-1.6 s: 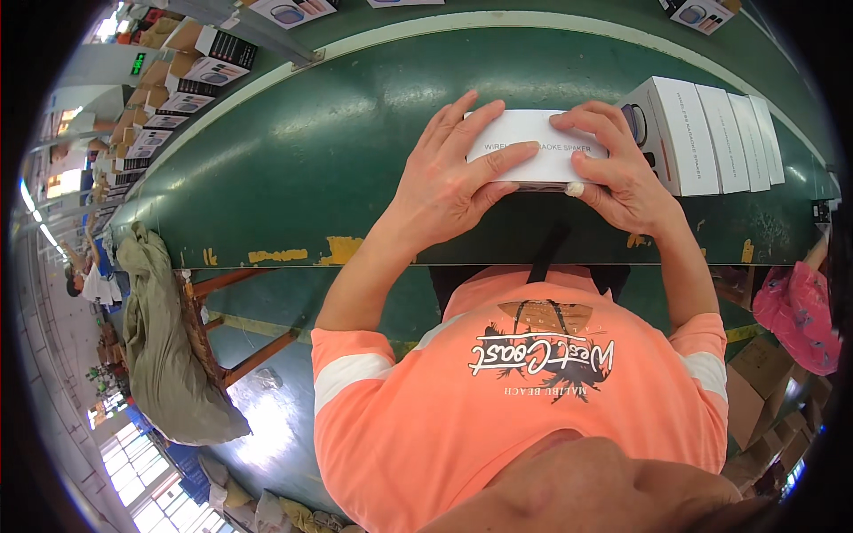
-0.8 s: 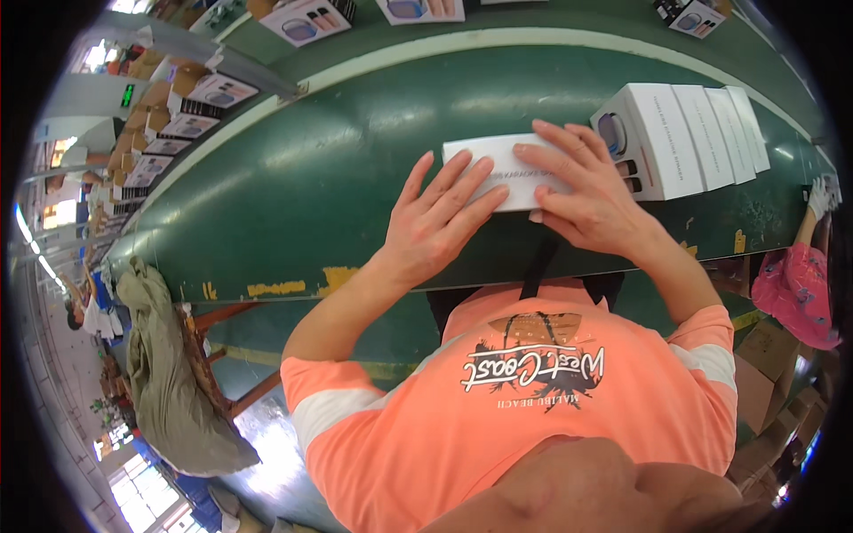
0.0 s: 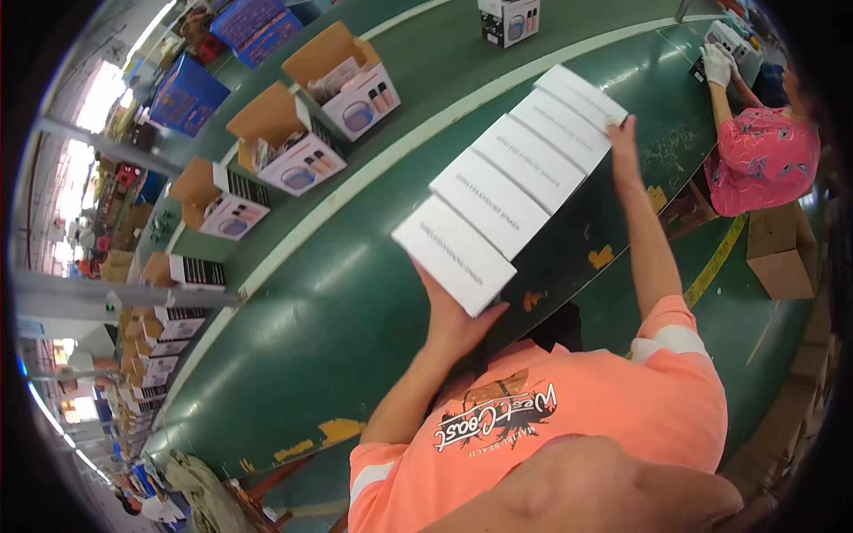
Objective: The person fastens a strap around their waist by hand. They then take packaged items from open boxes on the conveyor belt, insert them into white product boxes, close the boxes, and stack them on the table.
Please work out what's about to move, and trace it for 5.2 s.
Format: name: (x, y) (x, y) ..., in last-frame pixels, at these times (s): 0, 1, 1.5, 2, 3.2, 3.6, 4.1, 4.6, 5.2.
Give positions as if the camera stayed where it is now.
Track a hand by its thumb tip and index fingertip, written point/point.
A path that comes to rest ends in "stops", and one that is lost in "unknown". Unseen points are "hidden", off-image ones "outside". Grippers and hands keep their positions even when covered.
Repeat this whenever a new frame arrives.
white karaoke speaker box: (453, 255) (556, 18) outside stops
white karaoke speaker box: (289, 143) (289, 143) (289, 143) (312, 125) (328, 329) (309, 337) (296, 355) (324, 332) (356, 343)
white karaoke speaker box: (221, 200) (221, 200) (221, 200) (221, 200) (221, 200) (221, 200) (221, 200) (221, 200) (274, 354)
left hand: (495, 308)/(463, 246) (591, 25)/(565, 8) (541, 124)/(548, 109) (328, 155)/(323, 146) (343, 354)/(321, 324) (319, 362)/(300, 333) (306, 378)/(296, 358) (195, 291)/(181, 275) (269, 415)/(265, 403)
right hand: (606, 121)/(607, 110) (608, 74)/(611, 74) (612, 74)/(616, 77) (517, 126)/(514, 106) (383, 340)/(341, 309) (356, 337)/(344, 317) (347, 365)/(342, 343) (380, 347)/(364, 336) (306, 406)/(266, 341)

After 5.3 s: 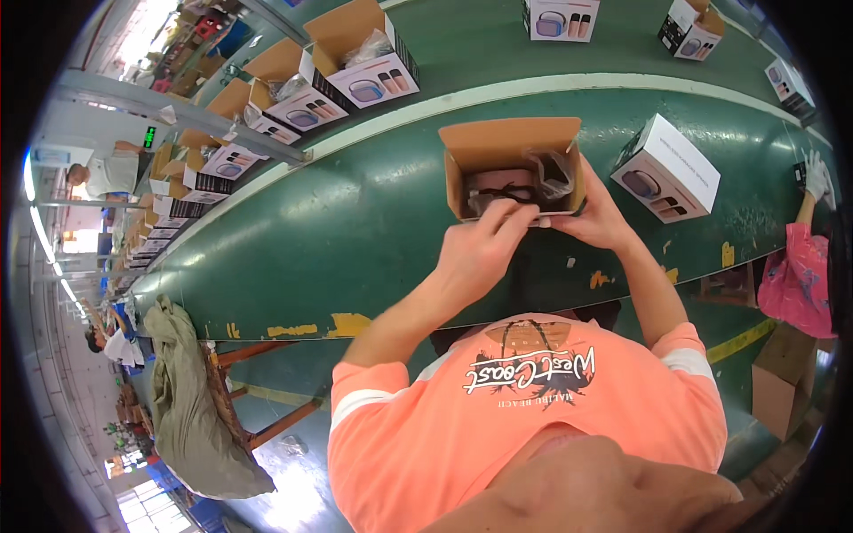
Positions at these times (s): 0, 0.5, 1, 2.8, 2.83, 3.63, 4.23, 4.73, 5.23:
white karaoke speaker box: (513, 173) (490, 203) (471, 216) (506, 225) stops
white karaoke speaker box: (367, 60) (367, 60) (367, 60) (416, 219) (418, 217) (402, 244) (383, 258) (456, 265) (417, 288)
left hand: (504, 234)/(516, 221) (449, 195)/(445, 171) (458, 247)/(456, 207) (295, 305)/(285, 293) (295, 290)/(282, 269) (357, 299)/(342, 259) (355, 299)/(348, 267) (280, 137)/(260, 109) (254, 147)/(248, 144)
right hand: (543, 226)/(556, 142) (526, 190)/(531, 134) (511, 241)/(522, 224) (424, 302)/(425, 201) (435, 282)/(431, 197) (409, 290)/(416, 274) (412, 301)/(415, 287) (488, 308)/(499, 307) (407, 369)/(412, 379)

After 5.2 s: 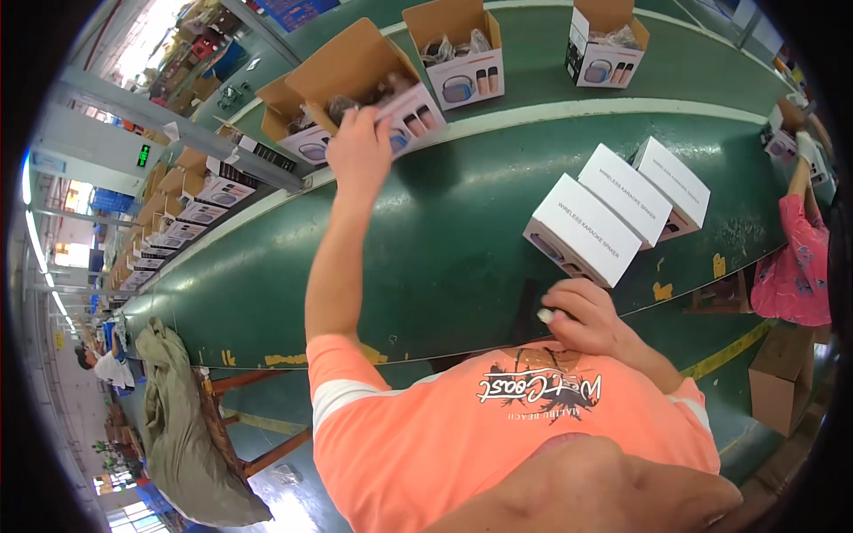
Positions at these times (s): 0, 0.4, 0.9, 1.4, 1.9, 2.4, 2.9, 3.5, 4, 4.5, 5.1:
white karaoke speaker box: (673, 185) (673, 185) (673, 185) (673, 185) (673, 185) (673, 185) (677, 183) (673, 163) stops
white karaoke speaker box: (625, 195) (625, 195) (625, 195) (625, 195) (625, 195) (625, 195) (627, 193) (645, 187) stops
white karaoke speaker box: (581, 233) (581, 233) (581, 233) (581, 233) (581, 233) (581, 233) (589, 227) (604, 206) stops
white karaoke speaker box: (369, 99) (433, 256) (435, 274) (429, 276) (435, 271) (444, 261) (516, 242) (533, 192) stops
white karaoke speaker box: hidden (262, 183) (262, 183) (262, 183) (262, 183) (262, 183) (262, 183) (262, 183) (307, 172) (353, 265) (333, 302)
left hand: (387, 121)/(376, 119) (430, 309)/(434, 303) (415, 267)/(399, 239) (433, 308)/(427, 258) (435, 297)/(445, 271) (433, 293)/(428, 253) (533, 308)/(456, 221) (352, 136)/(335, 116) (373, 193)/(369, 185) (331, 279)/(308, 251) (369, 321)/(356, 272)
right hand: (550, 311)/(564, 313) (488, 294)/(497, 216) (489, 258)/(485, 209) (487, 297)/(496, 277) (490, 290)/(503, 279) (491, 295)/(498, 285) (700, 202)/(717, 188) (714, 237)/(714, 224) (458, 302)/(464, 285) (450, 261)/(440, 210) (414, 316)/(418, 286)

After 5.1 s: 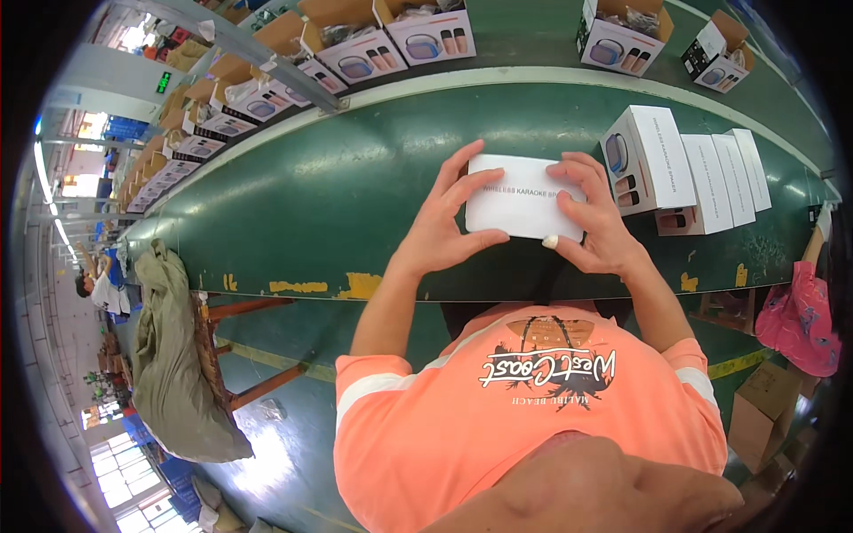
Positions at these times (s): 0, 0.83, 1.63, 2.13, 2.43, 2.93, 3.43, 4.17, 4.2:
white karaoke speaker box: (525, 197) (507, 192) (605, 144) (559, 136) stops
white karaoke speaker box: (353, 47) (353, 47) (410, 4) (404, 71) (430, 183) (400, 224) (387, 220) stops
left hand: (499, 238)/(503, 181) (483, 226)/(509, 188) (434, 30)/(418, 9) (440, 122)/(430, 111) (414, 243)/(409, 232) (408, 209)/(398, 187) (415, 247)/(415, 212) (406, 239)/(406, 197) (407, 236)/(400, 190)
right hand: (549, 240)/(564, 209) (546, 232)/(557, 219) (544, 252)/(558, 231) (523, 246)/(547, 188) (494, 241)/(511, 160) (488, 213)/(492, 154) (476, 246)/(493, 236) (475, 250)/(479, 241) (476, 248)/(478, 240)

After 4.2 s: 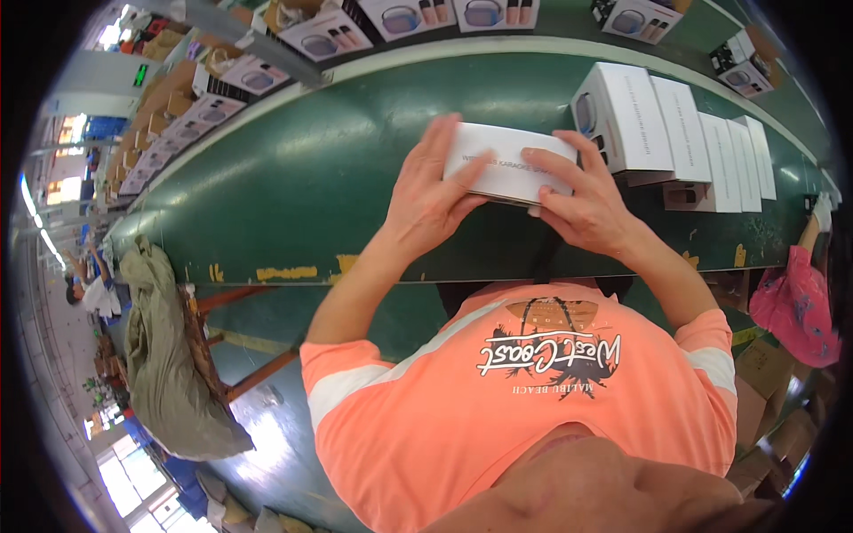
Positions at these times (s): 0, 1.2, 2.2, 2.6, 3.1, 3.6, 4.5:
white karaoke speaker box: (746, 165) (746, 165) (746, 165) (746, 165) (746, 165) (746, 165) (812, 162)
white karaoke speaker box: (720, 163) (720, 163) (720, 163) (720, 163) (720, 163) (720, 163) (794, 163)
white karaoke speaker box: (681, 129) (681, 129) (681, 129) (681, 129) (681, 129) (681, 129) (769, 140)
white karaoke speaker box: (624, 120) (624, 120) (624, 120) (624, 120) (624, 120) (624, 120) (761, 136)
white karaoke speaker box: (509, 165) (570, 86) (570, 86) (570, 86) (570, 86) (570, 86) (714, 128)
white karaoke speaker box: (411, 16) (436, 62) (449, 184) (439, 180) (428, 178) (463, 83) (688, 137)
left hand: (477, 195)/(488, 147) (434, 125)/(422, 115) (434, 224)/(429, 175) (425, 212)/(433, 175) (407, 207)/(413, 163) (399, 62)/(426, 48) (665, 136)/(615, 85)
right hand: (544, 207)/(553, 199) (500, 196)/(542, 131) (499, 220)/(497, 183) (495, 208)/(510, 194) (485, 215)/(491, 202) (725, 206)/(765, 211) (782, 214)/(767, 206)

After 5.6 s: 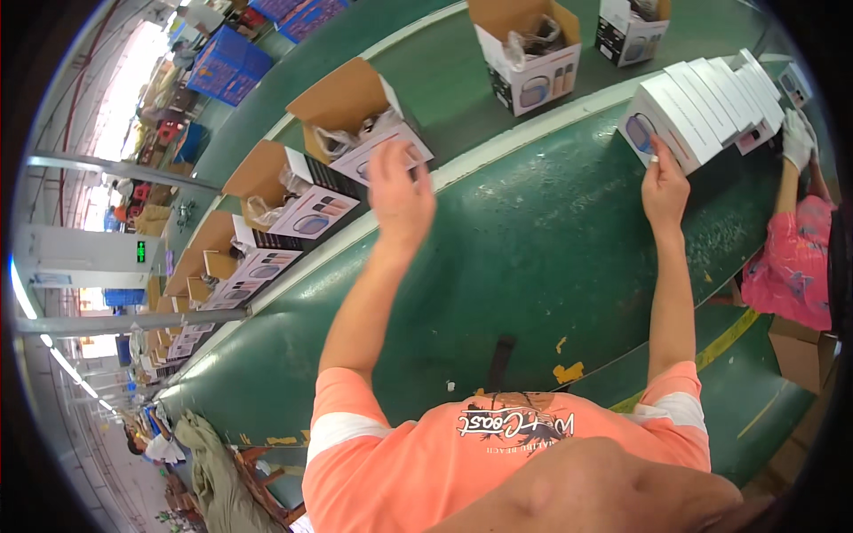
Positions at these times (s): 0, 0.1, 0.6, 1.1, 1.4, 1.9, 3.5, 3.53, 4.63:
white karaoke speaker box: (665, 127) (676, 130) (677, 124) (697, 95) (718, 92) hidden hidden hidden hidden
white karaoke speaker box: (295, 197) (295, 197) (422, 119) (427, 120) (420, 146) (467, 201) (302, 382) (301, 387) (333, 402)
left hand: (419, 168)/(405, 143) (385, 160)/(371, 131) (395, 146)/(392, 138) (401, 153)/(398, 146) (403, 187)/(403, 179) (466, 269)/(471, 253) (364, 361)/(358, 334) (362, 364)/(355, 338) (313, 311)/(308, 281)
right hand: (656, 159)/(652, 134) (664, 160)/(661, 135) (662, 150)/(659, 134) (688, 104)/(685, 96) (711, 92)/(708, 86) (639, 154)/(639, 106) (415, 346)/(420, 332) (414, 351)/(418, 336) (451, 374)/(453, 380)

